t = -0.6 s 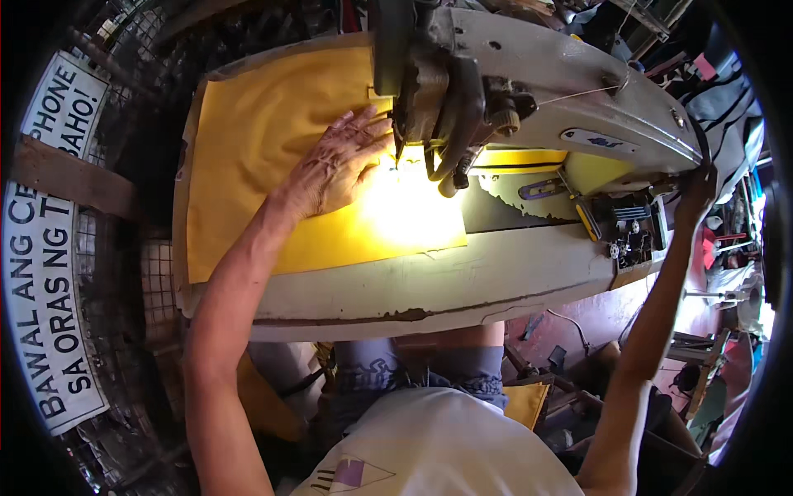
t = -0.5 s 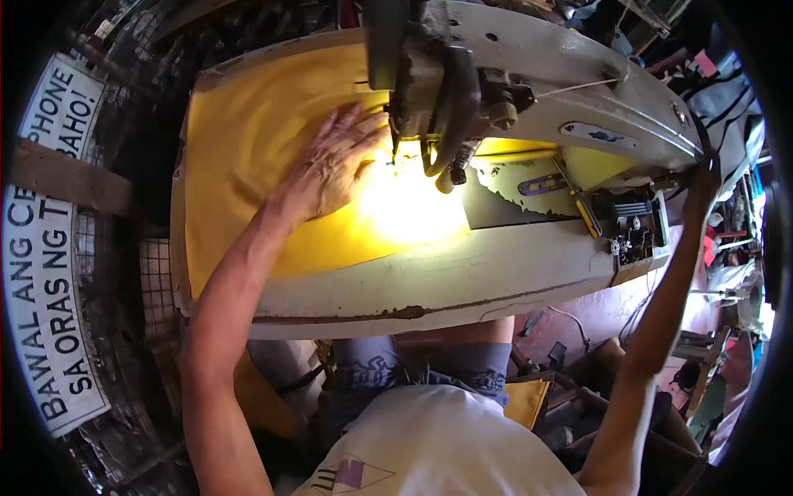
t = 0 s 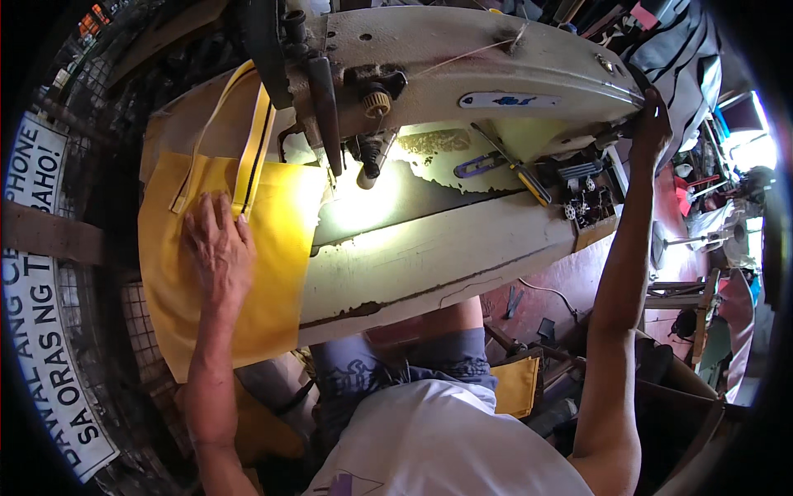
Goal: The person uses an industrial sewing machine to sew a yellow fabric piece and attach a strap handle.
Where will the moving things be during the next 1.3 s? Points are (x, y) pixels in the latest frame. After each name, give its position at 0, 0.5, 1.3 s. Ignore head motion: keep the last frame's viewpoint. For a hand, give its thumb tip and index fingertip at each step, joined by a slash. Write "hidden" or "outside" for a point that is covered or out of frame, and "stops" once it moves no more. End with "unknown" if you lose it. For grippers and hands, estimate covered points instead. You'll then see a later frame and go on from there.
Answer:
yellow fabric panel with strap handle: (226, 254) (228, 272) (218, 278)
left hand: (237, 217)/(219, 193) (239, 219)/(235, 214) (227, 213)/(224, 210)
right hand: (647, 91)/(653, 83) (462, 169)/(479, 157) (266, 234)/(260, 213)

